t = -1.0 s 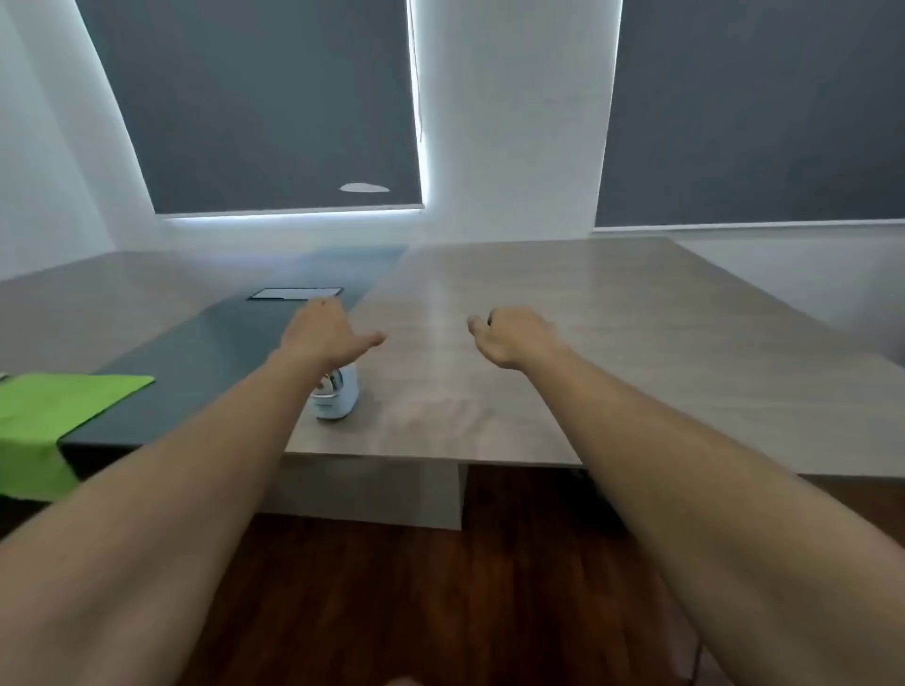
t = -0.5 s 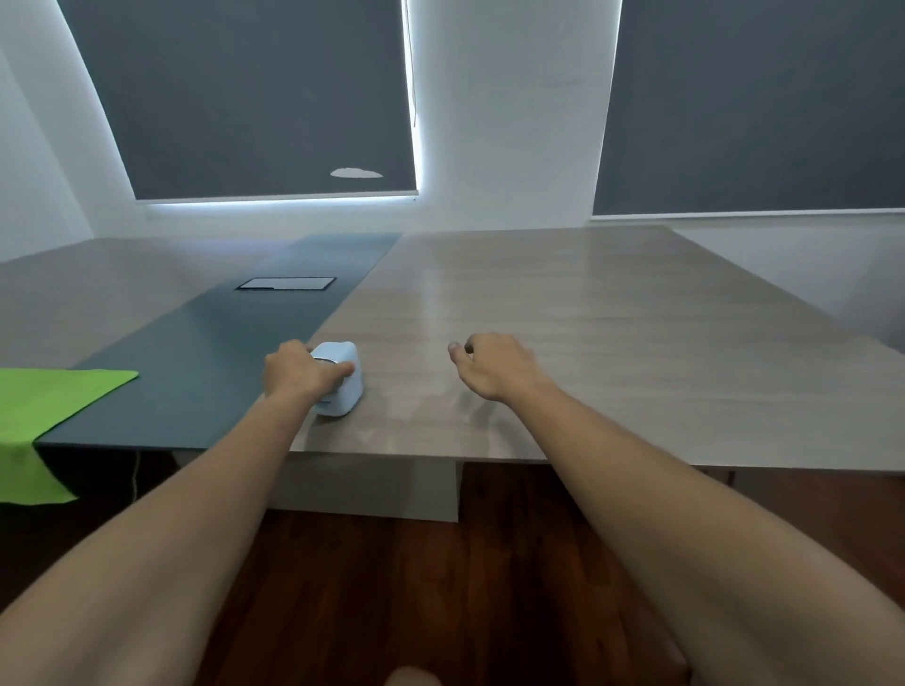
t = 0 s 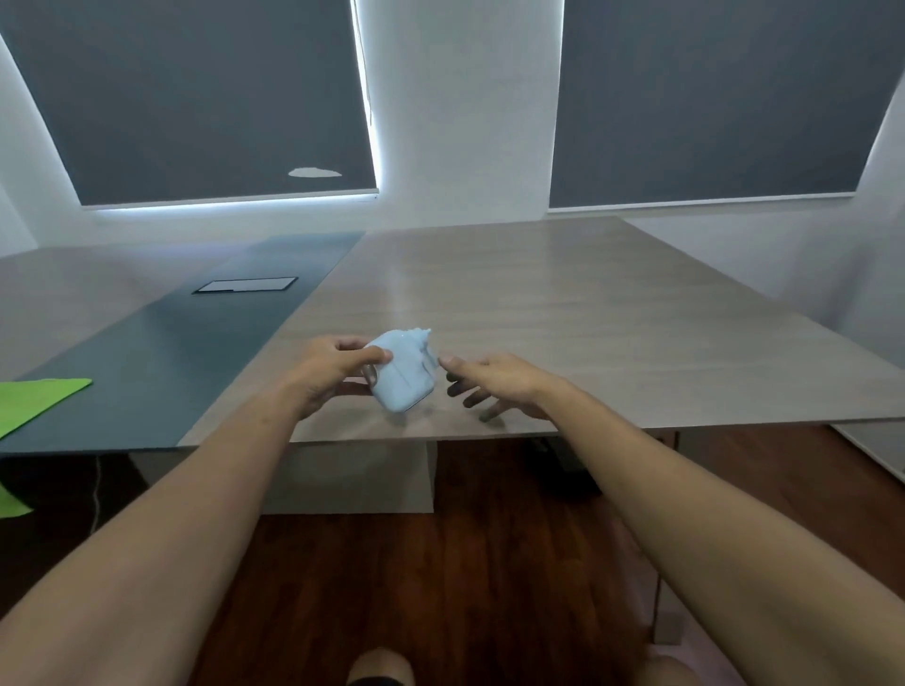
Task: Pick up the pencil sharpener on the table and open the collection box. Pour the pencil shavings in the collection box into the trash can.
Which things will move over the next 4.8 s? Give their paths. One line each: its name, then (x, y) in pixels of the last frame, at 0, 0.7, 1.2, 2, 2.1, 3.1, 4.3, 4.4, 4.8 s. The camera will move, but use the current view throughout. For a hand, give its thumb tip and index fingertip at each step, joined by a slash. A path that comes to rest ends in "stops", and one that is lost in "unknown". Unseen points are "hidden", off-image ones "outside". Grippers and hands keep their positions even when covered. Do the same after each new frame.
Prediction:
light blue pencil sharpener: (403, 371) (467, 369) (467, 368) (474, 371) (474, 371) hidden hidden hidden hidden
translucent blue shavings collection box: hidden (496, 376) (518, 376) (569, 360) (590, 359) outside outside outside outside
left hand: (392, 358)/(390, 359) (459, 365)/(462, 341) (463, 367)/(462, 340) (504, 336)/(471, 304) (525, 324)/(490, 291) (879, 670)/(824, 625) outside stops
right hand: (443, 356)/(448, 380) (490, 387)/(484, 371) (535, 384)/(530, 365) (585, 369)/(584, 353) (609, 369)/(610, 350) outside outside outside outside

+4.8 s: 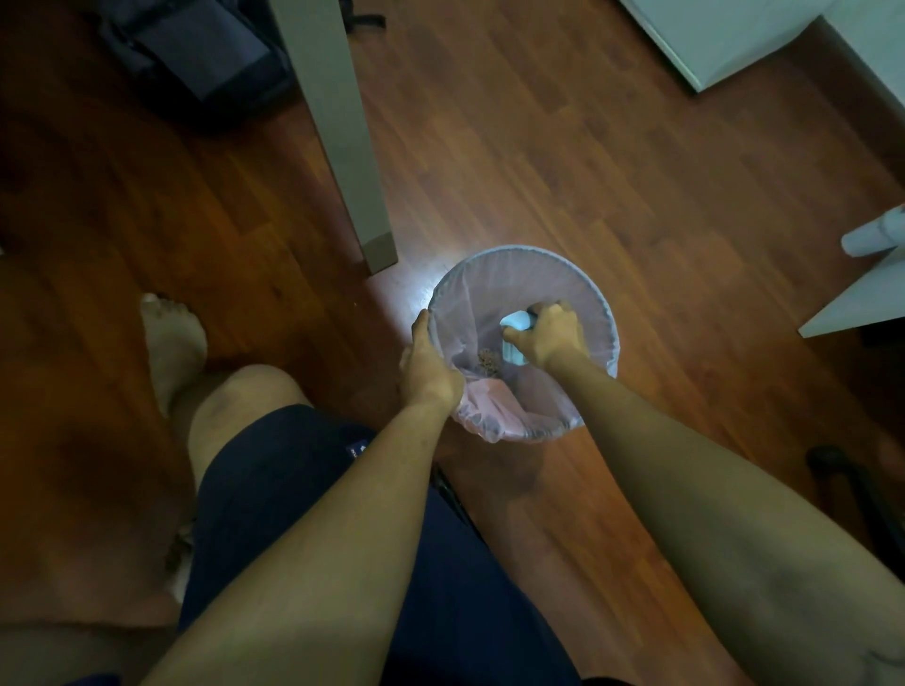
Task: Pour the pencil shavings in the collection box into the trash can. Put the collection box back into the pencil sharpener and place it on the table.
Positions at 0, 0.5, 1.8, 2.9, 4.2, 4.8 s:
translucent blue shavings collection box: (516, 337) (533, 319) hidden hidden hidden hidden
left hand: (453, 368)/(423, 311) (449, 336)/(412, 294) unknown
right hand: (502, 329)/(525, 325) (522, 304)/(541, 308) unknown

